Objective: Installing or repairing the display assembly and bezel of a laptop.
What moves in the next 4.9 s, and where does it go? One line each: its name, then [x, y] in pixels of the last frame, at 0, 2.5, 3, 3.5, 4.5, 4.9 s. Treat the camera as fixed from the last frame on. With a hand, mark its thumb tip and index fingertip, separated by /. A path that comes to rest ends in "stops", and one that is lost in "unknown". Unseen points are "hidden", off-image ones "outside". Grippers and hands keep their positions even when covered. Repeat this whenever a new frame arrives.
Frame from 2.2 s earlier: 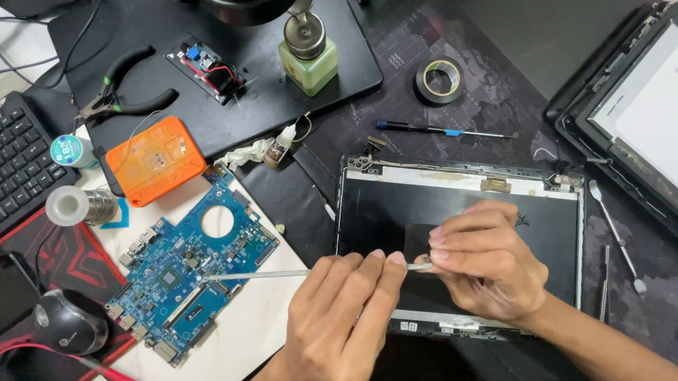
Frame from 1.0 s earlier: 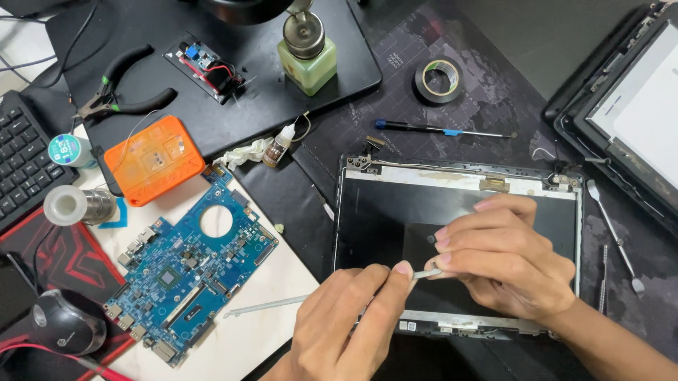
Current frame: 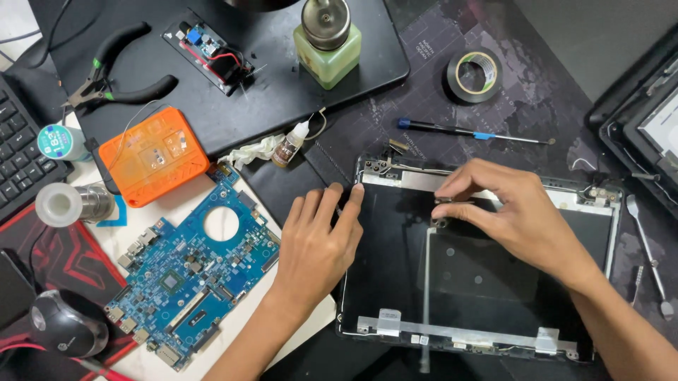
black and blue precision screwdriver: [468, 133] [468, 133] [468, 133] [563, 185] [489, 186] [492, 186]
black laptop lid back cover: [479, 259] [463, 261] stops
left hand: [352, 219]/[358, 185] [343, 226]/[346, 208] [346, 216]/[357, 191] [354, 211]/[346, 184] [354, 208]/[355, 199] [370, 217]/[342, 169]

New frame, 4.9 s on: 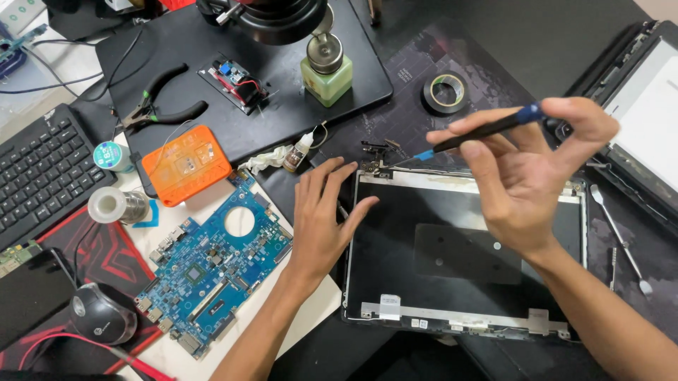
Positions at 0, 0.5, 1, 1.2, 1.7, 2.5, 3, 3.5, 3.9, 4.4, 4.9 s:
black and blue precision screwdriver: [461, 141] [401, 145] [385, 130] [384, 135] [387, 135] [385, 149] [666, 194] [675, 205] [651, 205] outside outside
left hand: [376, 204]/[351, 163] [368, 200]/[360, 173] [367, 202]/[360, 174] [366, 202]/[360, 175] [364, 203]/[359, 176] [364, 202]/[361, 175] [454, 224]/[456, 208] [524, 246]/[547, 230] [537, 237]/[548, 226] [521, 217]/[522, 218] [516, 223]/[519, 226]
right hand: [466, 141]/[525, 101] [401, 157]/[434, 121] [385, 143]/[401, 105] [381, 141]/[406, 106] [388, 136]/[415, 109] [391, 148]/[415, 115] outside outside [662, 194]/outside outside outside

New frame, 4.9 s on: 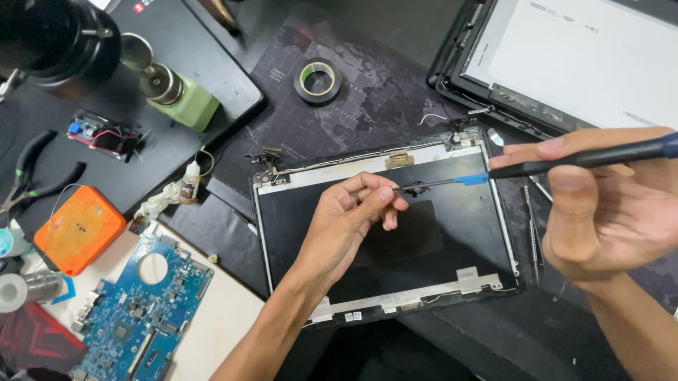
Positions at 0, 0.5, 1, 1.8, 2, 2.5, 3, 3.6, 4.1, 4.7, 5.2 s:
black and blue precision screwdriver: [535, 168] [456, 188] [372, 155] [210, 155] [210, 158] [211, 156] [212, 150] [212, 138] [213, 118] [362, 90] [468, 137]
black laptop lid back cover: [386, 229] [386, 229] [386, 229] [386, 229] [386, 229] [386, 229] [381, 227] [368, 219] [366, 220] [365, 225] [370, 224]
left hand: [387, 190]/[395, 191] [335, 206]/[347, 208] [259, 210]/[272, 209] [240, 202]/[229, 187] [244, 201]/[232, 185] [251, 199]/[235, 185] [251, 194]/[237, 180] [247, 168]/[240, 155] [247, 174]/[237, 154] [250, 178]/[238, 156] [401, 201]/[402, 174]
right hand: [564, 156]/[562, 147] [488, 181]/[483, 169] [396, 157]/[462, 115] [228, 147]/[219, 119] [230, 149]/[216, 122] [229, 147]/[219, 118] [222, 142]/[219, 105] [205, 119]/[216, 84] [210, 94]/[219, 66] [396, 84]/[434, 15] [448, 138]/[434, 102]

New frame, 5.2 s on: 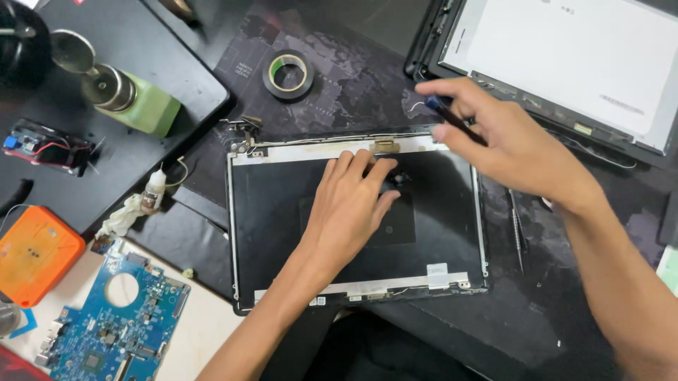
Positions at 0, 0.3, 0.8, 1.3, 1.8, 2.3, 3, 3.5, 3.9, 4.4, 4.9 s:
black and blue precision screwdriver: [462, 126] [446, 148] [470, 180] [446, 195] [475, 159] [451, 167] [551, 198] [548, 195] [454, 192] [212, 340] [192, 362]
small magnet with a clump of screws: [398, 179] [394, 174] [404, 194] [402, 196] [391, 188] [388, 182] [385, 173] stops
left hand: [391, 196]/[391, 168] [394, 187]/[394, 165] [401, 200]/[398, 176] [403, 206]/[403, 179] [392, 198]/[394, 172] [403, 195]/[405, 175] [382, 191]/[381, 185] [385, 192]/[387, 190] [299, 256]/[276, 198] [218, 287]/[197, 252] [208, 285]/[196, 257]
right hand: [441, 127]/[425, 88] [422, 164]/[416, 158] [432, 195]/[424, 177] [430, 213]/[423, 181] [433, 181]/[429, 171] [418, 184]/[409, 189] [639, 201]/[627, 200] [621, 190]/[632, 167] [490, 183]/[480, 174] [239, 330]/[210, 335] [216, 361]/[194, 359]

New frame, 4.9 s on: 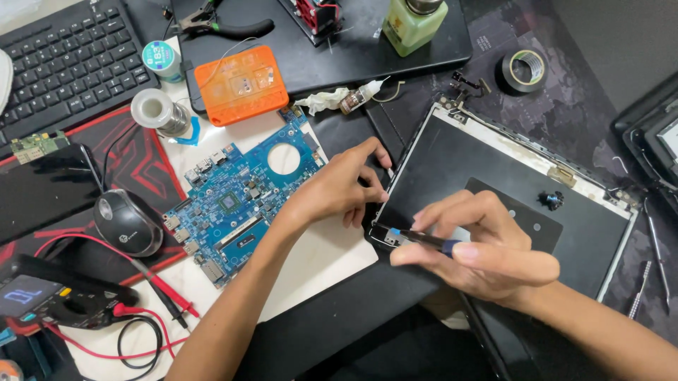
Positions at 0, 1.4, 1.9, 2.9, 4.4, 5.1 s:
black and blue precision screwdriver: [418, 238] [427, 238] [458, 235] [600, 212] outside outside
left hand: [382, 195]/[383, 168] [397, 196]/[384, 181] [402, 194]/[391, 183] [570, 207]/[580, 191] [616, 228]/[620, 224] [647, 307]/[668, 301]
right hand: [414, 252]/[462, 234] [414, 260]/[440, 252] [468, 245]/[491, 231] [585, 218]/[593, 204] outside/[660, 201] outside

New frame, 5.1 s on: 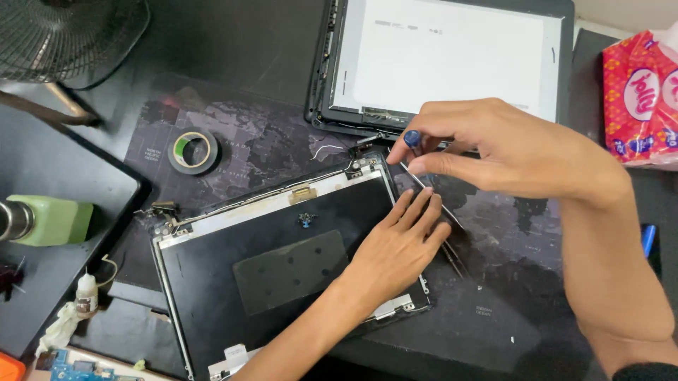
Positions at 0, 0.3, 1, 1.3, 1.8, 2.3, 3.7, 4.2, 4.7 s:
black and blue precision screwdriver: [420, 151] [428, 138] [471, 174] [446, 184] [405, 189] [147, 233] [4, 263] [38, 246] [41, 237]
left hand: [430, 241]/[438, 221] [432, 235]/[438, 214] [330, 218]/[334, 215] [327, 223]/[332, 221] [285, 245]/[294, 237] [137, 277]/[104, 256] [164, 271]/[142, 245] [162, 271]/[141, 245] [167, 274]/[149, 243]
right hand: [411, 169]/[398, 159] [426, 150]/[411, 134] [557, 150]/[543, 120] [511, 151]/[495, 137] [454, 164]/[447, 164] [169, 220]/[130, 192] [17, 265]/outside [33, 235]/[15, 193] [30, 215]/[22, 179]

